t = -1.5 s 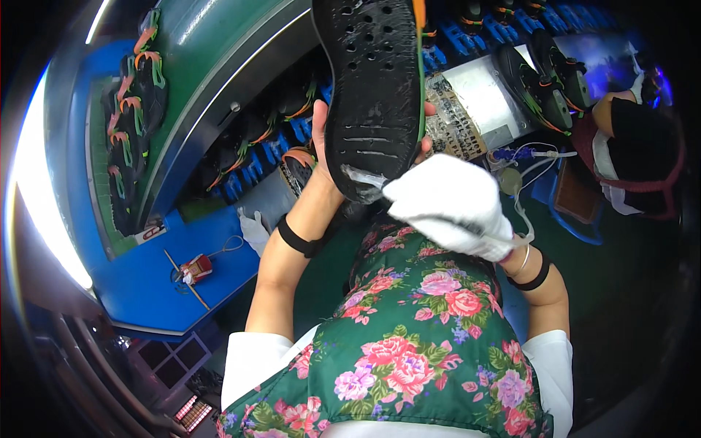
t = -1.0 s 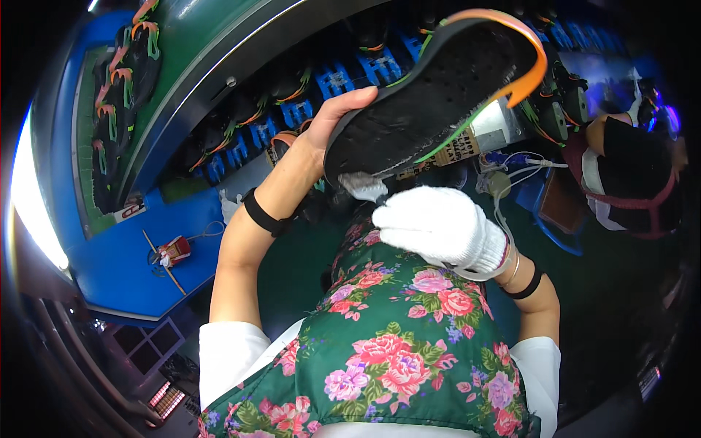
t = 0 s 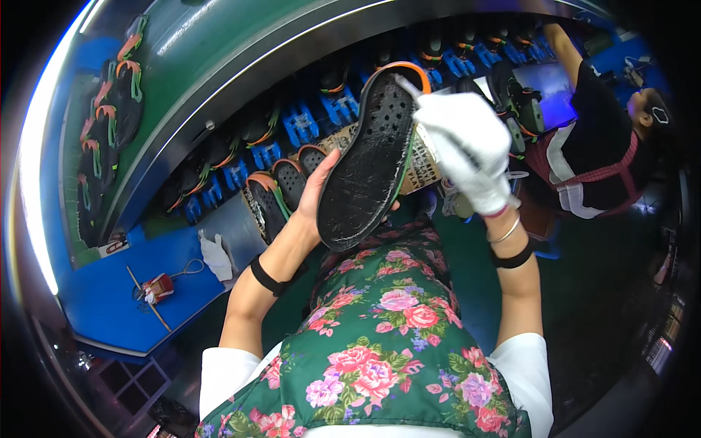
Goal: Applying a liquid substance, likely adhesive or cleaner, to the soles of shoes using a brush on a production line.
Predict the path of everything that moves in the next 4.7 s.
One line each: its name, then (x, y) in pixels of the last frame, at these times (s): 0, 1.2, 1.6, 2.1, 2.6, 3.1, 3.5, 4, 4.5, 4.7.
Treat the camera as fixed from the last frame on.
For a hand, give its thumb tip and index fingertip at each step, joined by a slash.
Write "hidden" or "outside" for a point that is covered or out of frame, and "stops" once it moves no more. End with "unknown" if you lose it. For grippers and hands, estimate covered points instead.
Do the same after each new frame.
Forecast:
glue brush with feed tube: (425, 103) (400, 199) (461, 189) (523, 176) (500, 139) (358, 193) (358, 175) (349, 135) (326, 144) (308, 180)
black sole with orange-green trim: (370, 159) hidden (137, 96) stops
black sole with orange-green trim: hidden hidden hidden outside (312, 8) (343, 234) (341, 216) (347, 185) (341, 187) (333, 164)
left hand: (334, 145)/(386, 154) (120, 131)/(160, 71) outside outside (184, 9)/outside (296, 149)/(318, 154) (288, 193)/(367, 191) (274, 177)/(349, 149) (276, 182)/(353, 149) (282, 178)/(354, 158)
right hand: (429, 130)/(419, 121) (408, 207)/(406, 194) (465, 196)/(463, 182) (525, 179)/(521, 169) (506, 160)/(506, 141) (376, 207)/(371, 180) (371, 188)/(367, 163) (368, 168)/(358, 151) (348, 207)/(325, 181) (349, 218)/(321, 198)

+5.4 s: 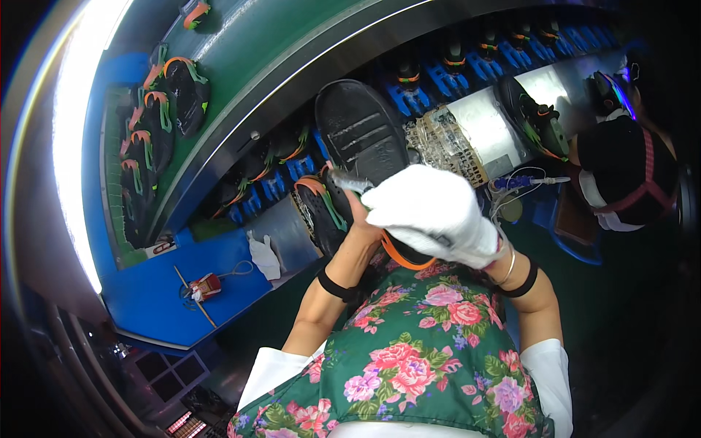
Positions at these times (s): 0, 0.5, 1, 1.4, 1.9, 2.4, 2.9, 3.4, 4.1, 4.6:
glue brush with feed tube: (372, 193) (387, 185) (385, 214) (388, 215) (392, 215) (393, 218) (400, 223) (405, 209) (414, 210) (391, 243)
black sole with orange-green trim: (370, 164) (365, 173) (358, 158) (352, 151) (349, 148) (345, 139) (349, 133) (351, 125) (353, 119) (380, 139)
left hand: (329, 179)/(383, 151) (312, 168)/(382, 151) (307, 157)/(390, 148) (293, 152)/(382, 138) (286, 147)/(379, 128) (281, 139)/(378, 128) (277, 135)/(381, 118) (284, 129)/(381, 111) (283, 130)/(389, 112) (301, 111)/(410, 107)
right hand: (395, 220)/(375, 209) (402, 220)/(387, 208) (401, 243)/(387, 232) (405, 241)/(394, 230) (407, 244)/(400, 238) (412, 240)/(404, 232) (414, 246)/(408, 238) (421, 228)/(419, 224) (424, 236)/(421, 229) (414, 261)/(405, 254)

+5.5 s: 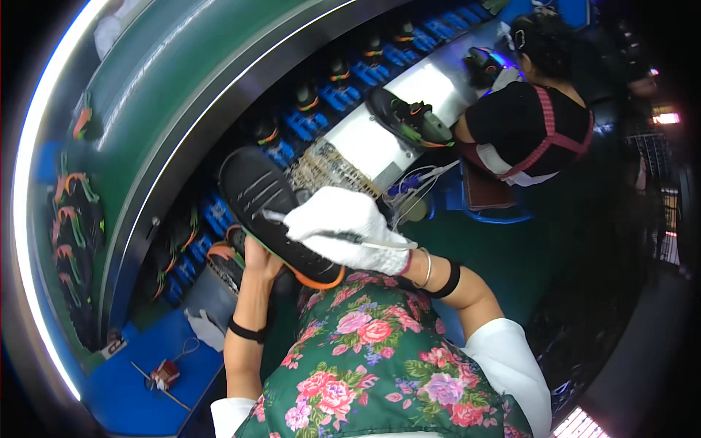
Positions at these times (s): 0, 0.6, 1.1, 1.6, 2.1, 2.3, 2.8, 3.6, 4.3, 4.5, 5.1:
glue brush with feed tube: (298, 223) (300, 228) (245, 191) (246, 215) (244, 244) (248, 233) (262, 260) (272, 261) (267, 266) (275, 251) (312, 195)
black sole with orange-green trim: (276, 219) (274, 206) (294, 208) (286, 203) (259, 185) (246, 177) (235, 177) (262, 165) (302, 164) (288, 161) (281, 193)
left hand: (249, 214)/(279, 197) (224, 233)/(260, 204) (245, 231)/(293, 205) (233, 237)/(279, 210) (215, 220)/(269, 181) (205, 211)/(260, 167) (196, 201)/(248, 153) (194, 199)/(265, 162) (225, 193)/(260, 183) (232, 185)/(271, 173) (243, 209)/(282, 189)
right hand: (309, 241)/(299, 234) (311, 249)/(299, 241) (280, 237)/(245, 224) (273, 254)/(247, 250) (273, 257)/(260, 254) (272, 266)/(258, 263) (285, 271)/(273, 268) (293, 285)/(278, 284) (291, 295)/(277, 296) (292, 275)/(287, 273) (308, 229)/(294, 223)

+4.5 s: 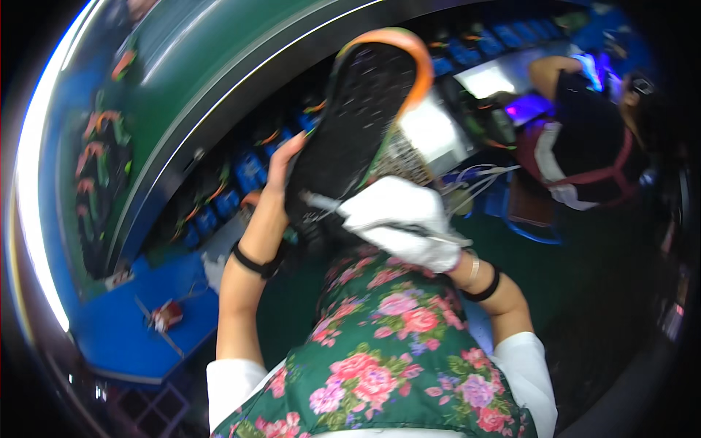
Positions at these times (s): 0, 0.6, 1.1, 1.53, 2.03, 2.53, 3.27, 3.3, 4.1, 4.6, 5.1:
glue brush with feed tube: (346, 210) (407, 157) (395, 195) (364, 199) (442, 165) (517, 140) (498, 117) (496, 113) (361, 179) (345, 130) (345, 154)
black sole with orange-green trim: (353, 126) (343, 155) (165, 135) (158, 116) (152, 100) (148, 88) stops
black sole with orange-green trim: hidden hidden hidden hidden outside outside (283, 55) (277, 78) (344, 217) (347, 194) (347, 183)
left hand: (300, 134)/(344, 131) (308, 161)/(355, 149) (97, 196)/(152, 95) (111, 129)/(148, 76) (177, 55)/(202, 40) unknown
right hand: (359, 240)/(355, 236) (395, 192)/(385, 182) (412, 203)/(409, 188) (375, 205)/(371, 189) (451, 171)/(447, 158) (522, 146)/(517, 137) (503, 140)/(498, 125) (505, 139)/(500, 122) (380, 190)/(375, 170) (360, 192)/(337, 160) (365, 212)/(345, 192)

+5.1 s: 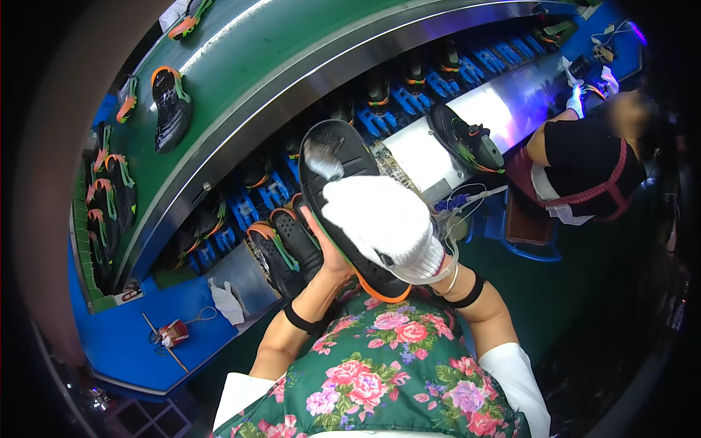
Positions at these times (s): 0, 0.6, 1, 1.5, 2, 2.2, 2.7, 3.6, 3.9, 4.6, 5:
glue brush with feed tube: (342, 182) (336, 188) (332, 210) (326, 245) (337, 239) (334, 243) (339, 248) (342, 253) (343, 249) (346, 241) (329, 267)
black sole with orange-green trim: (348, 208) (339, 205) (328, 195) (310, 192) (302, 186) (298, 184) (297, 178) (296, 169) (301, 164) (314, 166) (338, 179)
left hand: (300, 210)/(346, 188) (291, 205)/(340, 181) (279, 200)/(342, 181) (267, 193)/(341, 183) (249, 194)/(328, 170) (244, 193)/(322, 166) (239, 190)/(320, 161) (234, 179)/(323, 159) (240, 174)/(324, 151) (245, 160)/(334, 142) (267, 158)/(351, 167)
right hand: (359, 231)/(342, 213) (354, 232)/(338, 219) (345, 249)/(327, 234) (348, 261)/(332, 251) (352, 266)/(341, 260) (354, 267)/(344, 258) (356, 270)/(350, 263) (356, 277)/(351, 271) (359, 270)/(356, 266) (360, 262)/(355, 258) (349, 286)/(334, 282)

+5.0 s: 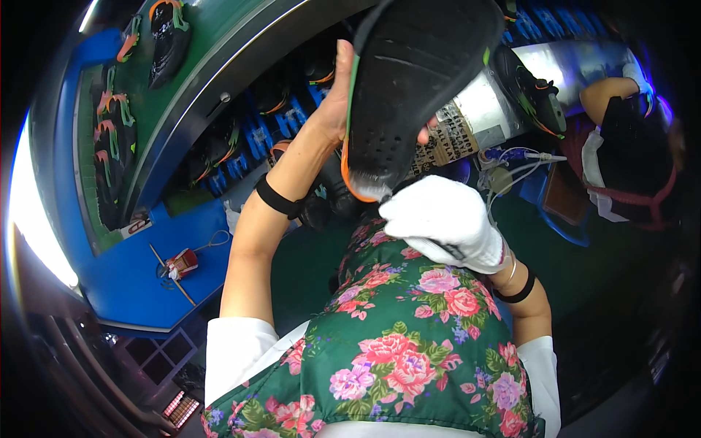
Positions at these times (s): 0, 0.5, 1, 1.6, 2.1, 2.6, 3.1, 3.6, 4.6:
glue brush with feed tube: (389, 199) (403, 189) (490, 127) (491, 108) (464, 49) (465, 56) (434, 102) (456, 99) (433, 149)
black sole with orange-green trim: (403, 90) (432, 109) (421, 112) (417, 98) (419, 111) (420, 113) (404, 84) (388, 62) (382, 56)
left hand: (317, 43)/(435, 72) (383, 48)/(431, 84) (410, 113)/(430, 111) (358, 111)/(415, 90) (368, 109)/(442, 101) (371, 117)/(431, 112) (362, 93)/(427, 88) (335, 65)/(439, 44) (320, 57)/(422, 34)
right hand: (409, 229)/(395, 221) (422, 215)/(413, 208) (491, 147)/(489, 133) (497, 141)/(500, 123) (484, 116)/(471, 77) (474, 139)/(464, 96) (453, 163)/(443, 141) (458, 163)/(457, 142) (444, 196)/(442, 186)

